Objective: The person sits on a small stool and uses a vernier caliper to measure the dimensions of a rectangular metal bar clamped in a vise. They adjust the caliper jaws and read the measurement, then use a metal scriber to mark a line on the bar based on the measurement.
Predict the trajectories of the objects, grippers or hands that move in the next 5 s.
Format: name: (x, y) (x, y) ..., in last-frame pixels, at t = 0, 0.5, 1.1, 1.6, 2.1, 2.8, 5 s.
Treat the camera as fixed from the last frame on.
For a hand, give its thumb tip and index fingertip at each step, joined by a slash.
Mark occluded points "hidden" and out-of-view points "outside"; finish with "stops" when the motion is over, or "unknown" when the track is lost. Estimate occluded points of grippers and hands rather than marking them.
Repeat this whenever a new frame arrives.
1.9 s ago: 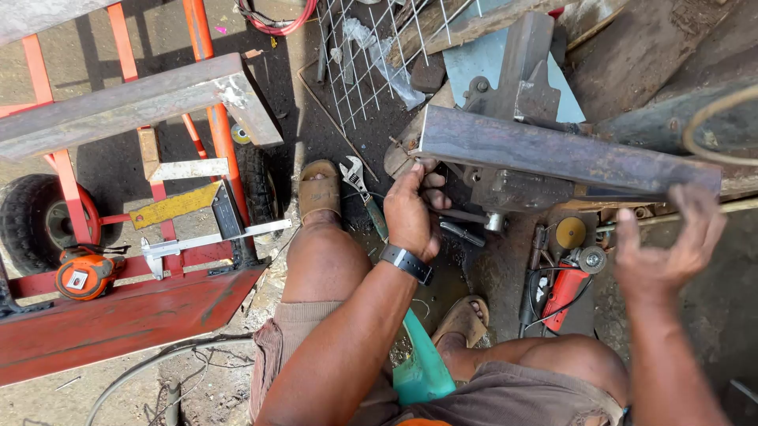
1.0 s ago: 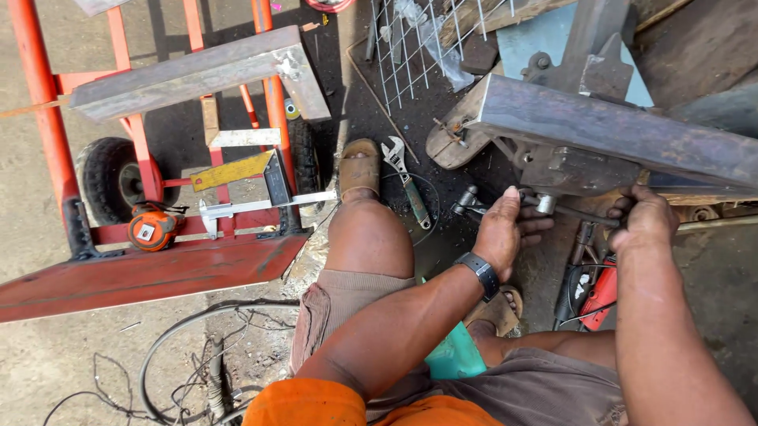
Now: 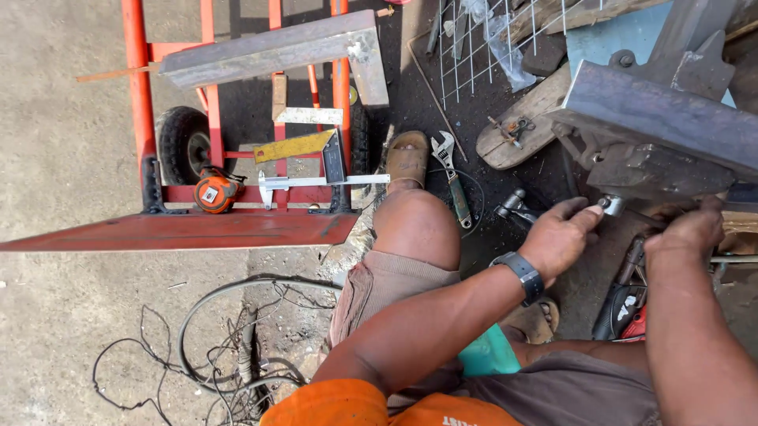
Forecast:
silver vernier caliper: (320, 181) (320, 181) (320, 181) (323, 183) (323, 186) (313, 150) (613, 400)
left hand: (598, 209)/(591, 199) (396, 257)/(409, 232) (328, 308)/(339, 292) (294, 298)/(301, 288) (298, 282)/(303, 274) (303, 291)/(309, 280) (589, 359)/(581, 347)
right hand: (707, 195)/(699, 192) (562, 278)/(557, 280) (405, 169)/(398, 163) (385, 179)/(380, 167) (387, 191)/(379, 191) (395, 173)/(387, 173) (620, 401)/(640, 380)

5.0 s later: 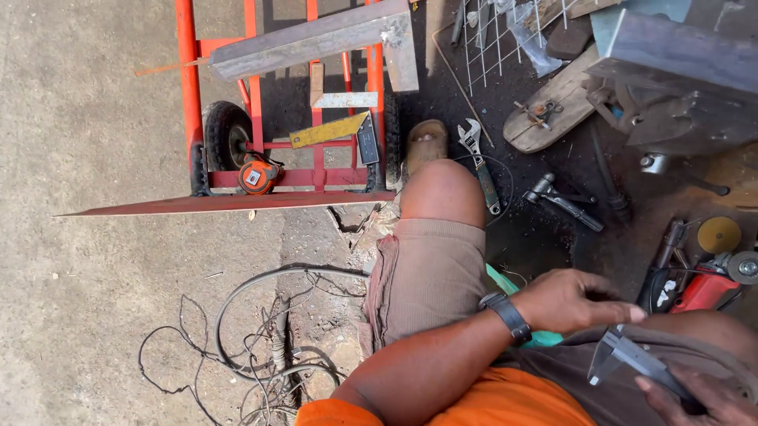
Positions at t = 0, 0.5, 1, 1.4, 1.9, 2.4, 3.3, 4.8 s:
silver vernier caliper: (657, 373) (666, 380) (677, 390) (687, 400) outside outside outside outside
left hand: (635, 314)/(624, 310) (622, 340)/(616, 351) (634, 335)/(616, 337) (636, 357)/(628, 341) (628, 378)/(635, 380) (623, 389)/(610, 385) outside outside/(678, 400)

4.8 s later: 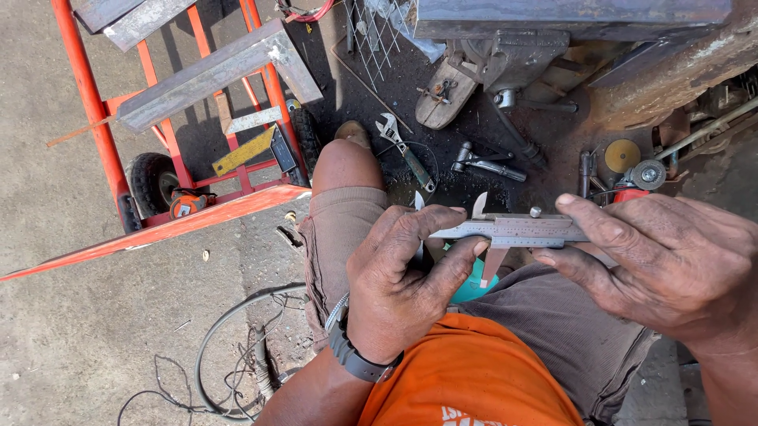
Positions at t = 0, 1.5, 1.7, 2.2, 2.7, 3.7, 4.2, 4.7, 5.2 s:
silver vernier caliper: (563, 231) (563, 215) (564, 213) (567, 206) (564, 209) (568, 210) (572, 211) stops
left hand: (479, 246)/(460, 218) (476, 226)/(466, 206) (479, 223)/(469, 203) (481, 216)/(471, 196) (475, 216)/(467, 200) (481, 218)/(468, 195) (485, 219)/(475, 198) stops
right hand: (536, 255)/(568, 198) (538, 234)/(564, 187) (539, 233)/(563, 185) (540, 227)/(567, 181) (540, 227)/(565, 181) (543, 227)/(573, 182) stops

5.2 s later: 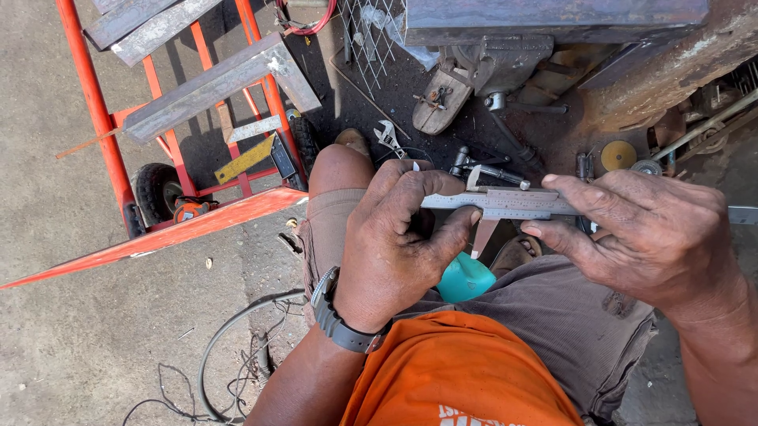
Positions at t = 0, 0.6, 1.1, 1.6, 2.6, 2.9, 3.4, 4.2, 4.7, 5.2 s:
silver vernier caliper: (554, 205) (555, 206) (497, 225) (475, 208) (391, 141) (292, 87) (343, 87) (360, 79) (330, 70) (527, 228)
dark two-legged metal divider scriber: (494, 160) (494, 160) (494, 160) (494, 160) (494, 160) (494, 160) (494, 160) (498, 173) (502, 185) (597, 267)
left hand: (472, 211)/(461, 192) (470, 211)/(460, 194) (471, 232)/(464, 206) (450, 212)/(447, 184) (377, 128)/(396, 133) (286, 80)/(300, 74) (323, 69)/(341, 74) (345, 68)/(362, 70) (348, 62)/(346, 66) (565, 252)/(545, 228)
right hand: (530, 224)/(554, 178) (530, 225)/(554, 181) (515, 218)/(509, 212) (493, 199)/(483, 199) (455, 144)/(453, 133) (497, 181)/(494, 180) (496, 187)/(495, 183) (498, 174)/(496, 170) (513, 195)/(508, 185) (644, 223)/(630, 194)

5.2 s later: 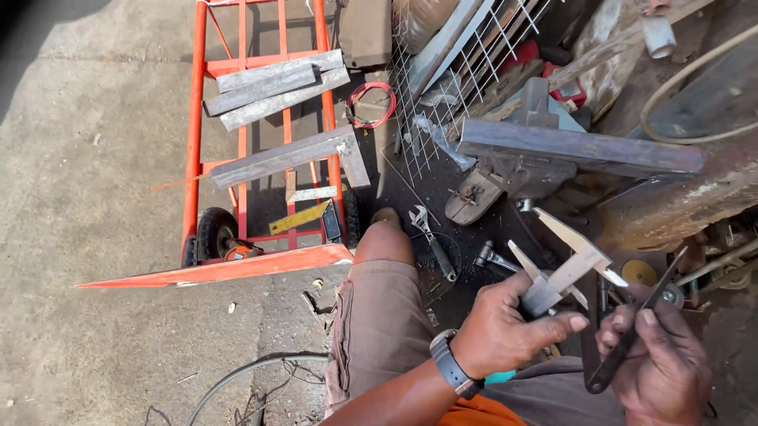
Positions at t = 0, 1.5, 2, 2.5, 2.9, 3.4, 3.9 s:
silver vernier caliper: (545, 296) (553, 243) (423, 134) (399, 120) (410, 128) stops
dark two-legged metal divider scriber: (606, 349) (680, 360) (706, 405) (628, 304) (632, 248) (632, 204) (579, 161)
left hand: (576, 319)/(560, 299) (585, 276)/(576, 250) (466, 125)/(427, 139) (461, 130)/(425, 131) (461, 132)/(428, 133) stops
right hand: (647, 315)/(634, 289) (655, 343)/(646, 305) (644, 362)/(634, 343) (578, 284)/(568, 278) (580, 231)/(578, 223) (579, 191)/(580, 184) (536, 145)/(530, 142)

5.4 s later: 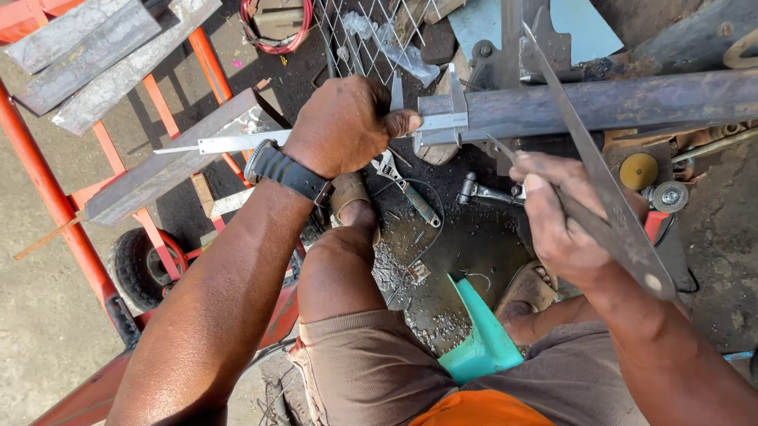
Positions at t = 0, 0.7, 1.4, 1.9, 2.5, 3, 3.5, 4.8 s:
silver vernier caliper: (332, 134) (333, 135) (455, 235) (570, 382) outside hidden hidden (656, 395)
dark two-legged metal divider scriber: (610, 213) (570, 240) (649, 337) (647, 421) (594, 409) (550, 320) (523, 288) (671, 361)
left hand: (416, 120)/(364, 130) (416, 117)/(360, 130) (462, 254)/(428, 248) (562, 391)/(547, 372) outside (497, 423)/(514, 405) outside/(522, 407) (545, 414)/(554, 407)
right hand: (532, 179)/(520, 164) (514, 209)/(499, 201) (622, 341)/(589, 283) (611, 417)/(577, 364) (618, 411)/(586, 391) (604, 299)/(582, 271) (562, 323)/(549, 303) (669, 392)/(706, 348)

